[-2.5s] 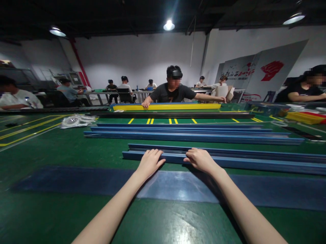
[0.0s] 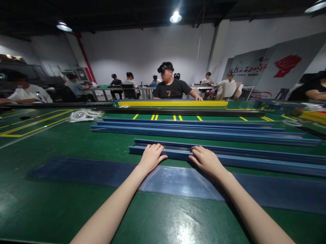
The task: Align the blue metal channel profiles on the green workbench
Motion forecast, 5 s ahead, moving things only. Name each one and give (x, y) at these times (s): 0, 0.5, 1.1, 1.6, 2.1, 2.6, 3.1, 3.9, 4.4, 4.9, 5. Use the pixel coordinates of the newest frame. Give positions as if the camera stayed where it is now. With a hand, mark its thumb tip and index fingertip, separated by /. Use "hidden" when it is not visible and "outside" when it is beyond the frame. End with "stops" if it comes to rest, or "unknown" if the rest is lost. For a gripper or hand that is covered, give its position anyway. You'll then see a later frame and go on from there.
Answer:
blue metal channel profile: (235, 157) (235, 157) (235, 157) (235, 157) (235, 157) (231, 157) (230, 158) (225, 159) (220, 157) (216, 156) (215, 156)
right hand: (190, 156)/(192, 156) (190, 156)/(194, 157) (190, 156)/(194, 157) (190, 156)/(194, 157) (190, 156)/(194, 157) (191, 156)/(195, 158) (195, 156)/(200, 160) (187, 156)/(188, 156) (179, 155)/(183, 158) (168, 152)/(173, 157) (167, 151)/(171, 157)

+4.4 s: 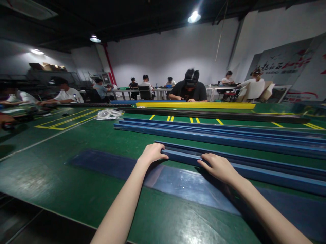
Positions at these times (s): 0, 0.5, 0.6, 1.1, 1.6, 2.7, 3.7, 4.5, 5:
blue metal channel profile: (252, 169) (247, 167) (247, 167) (245, 167) (253, 169) (275, 171) (251, 165) (229, 161) (216, 157)
left hand: (167, 158)/(164, 153) (164, 156)/(159, 153) (164, 156)/(158, 154) (163, 156)/(157, 155) (173, 159)/(170, 154) (204, 161)/(198, 158) (178, 156)/(177, 154) (174, 151)/(176, 152) (179, 153)/(178, 150)
right hand: (199, 160)/(202, 164) (187, 156)/(191, 162) (185, 155)/(189, 161) (181, 156)/(185, 160) (184, 157)/(187, 160) (222, 165)/(225, 166) (217, 160)/(221, 162) (245, 165)/(248, 166) (246, 163)/(246, 165)

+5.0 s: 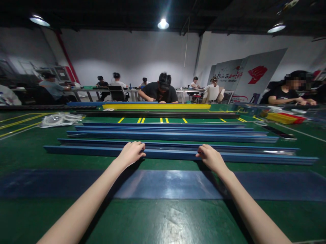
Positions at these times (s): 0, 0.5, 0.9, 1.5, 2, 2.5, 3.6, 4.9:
blue metal channel profile: (178, 152) (175, 151) (179, 150) (185, 148) (187, 144) (185, 143) stops
blue metal channel profile: (170, 127) (170, 127) (170, 127) (170, 127) (170, 127) (170, 127) (173, 128) (174, 114)
left hand: (144, 154)/(143, 152) (159, 154)/(155, 152) (153, 152)/(152, 150) (162, 148)/(160, 148) (164, 145)/(162, 145) (163, 145)/(162, 145) (161, 129)/(160, 130) (156, 111)/(157, 115)
right hand: (198, 153)/(199, 155) (187, 153)/(189, 154) (198, 151)/(200, 152) (209, 148)/(212, 148) (207, 147)/(209, 144) (203, 141)/(209, 144) (186, 129)/(186, 131) (194, 111)/(193, 115)

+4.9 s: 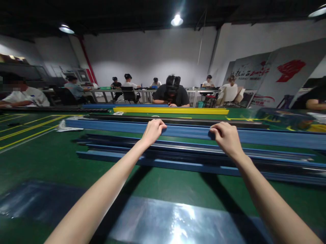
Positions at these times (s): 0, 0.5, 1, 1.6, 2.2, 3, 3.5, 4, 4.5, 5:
blue metal channel profile: (186, 131) (180, 162) (180, 179) (176, 177) (171, 171) (155, 171) (153, 173) (138, 175) (118, 172) (110, 173)
left hand: (164, 126)/(165, 129) (157, 154)/(158, 158) (167, 178)/(163, 174) (164, 174)/(161, 172) (160, 171)/(157, 170) (142, 170)/(136, 168) (175, 177)/(172, 172) (176, 179)/(175, 179) (155, 172)/(152, 172) (161, 172)/(156, 171)
right hand: (212, 129)/(210, 133) (212, 160)/(210, 164) (214, 176)/(213, 179) (210, 175)/(209, 179) (202, 173)/(202, 176) (204, 179)/(205, 175) (210, 178)/(216, 181) (195, 185)/(200, 185) (219, 185)/(222, 186) (207, 183)/(210, 184)

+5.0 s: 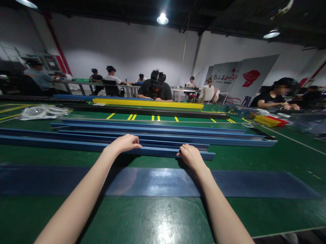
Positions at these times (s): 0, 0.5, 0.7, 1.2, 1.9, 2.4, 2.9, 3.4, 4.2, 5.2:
blue metal channel profile: (92, 143) (88, 144) (86, 144) (84, 144) (85, 143) (78, 144) (78, 144) (82, 144) (85, 145) (85, 145)
clear plastic sleeve: hidden hidden hidden hidden hidden hidden (145, 182) (149, 181) (151, 173) (151, 155)
left hand: (141, 147)/(137, 147) (158, 153)/(156, 154) (154, 152)/(153, 154) (150, 152)/(151, 154) (151, 153)/(152, 154) (161, 154)/(161, 153) (164, 182)/(164, 168) (166, 178)/(163, 168) (163, 161)/(163, 164) (171, 160)/(174, 154)
right hand: (178, 153)/(181, 154) (170, 154)/(174, 156) (167, 155)/(171, 155) (176, 153)/(180, 156) (179, 154)/(182, 156) (179, 154)/(182, 158) (179, 154)/(183, 158) (179, 154)/(182, 156) (178, 156)/(180, 156) (185, 149)/(186, 152)

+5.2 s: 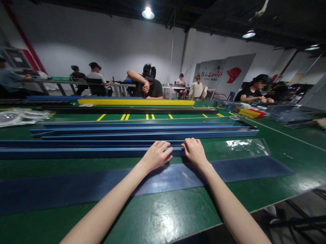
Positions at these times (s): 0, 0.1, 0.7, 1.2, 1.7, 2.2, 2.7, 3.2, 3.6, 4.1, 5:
clear plastic sleeve: (150, 153) (150, 152) (137, 148) (124, 149) (115, 148) (109, 149) (101, 149) (99, 148) (95, 148) (94, 148) (92, 149)
left hand: (171, 156)/(172, 151) (173, 164)/(175, 152) (169, 157)/(169, 144) (168, 156)/(168, 144) (166, 153)/(164, 142) (168, 152)/(165, 143) (163, 148)/(161, 143) (164, 149)/(162, 143) (161, 145)/(159, 145) (164, 147)/(162, 144) (167, 149)/(165, 144)
right hand: (183, 144)/(184, 147) (185, 143)/(186, 145) (196, 138)/(196, 140) (177, 147)/(177, 140) (187, 143)/(187, 141) (178, 147)/(180, 141) (182, 144)/(184, 143) (174, 150)/(174, 144) (182, 144)/(182, 143) (176, 149)/(175, 144) (177, 148)/(176, 146)

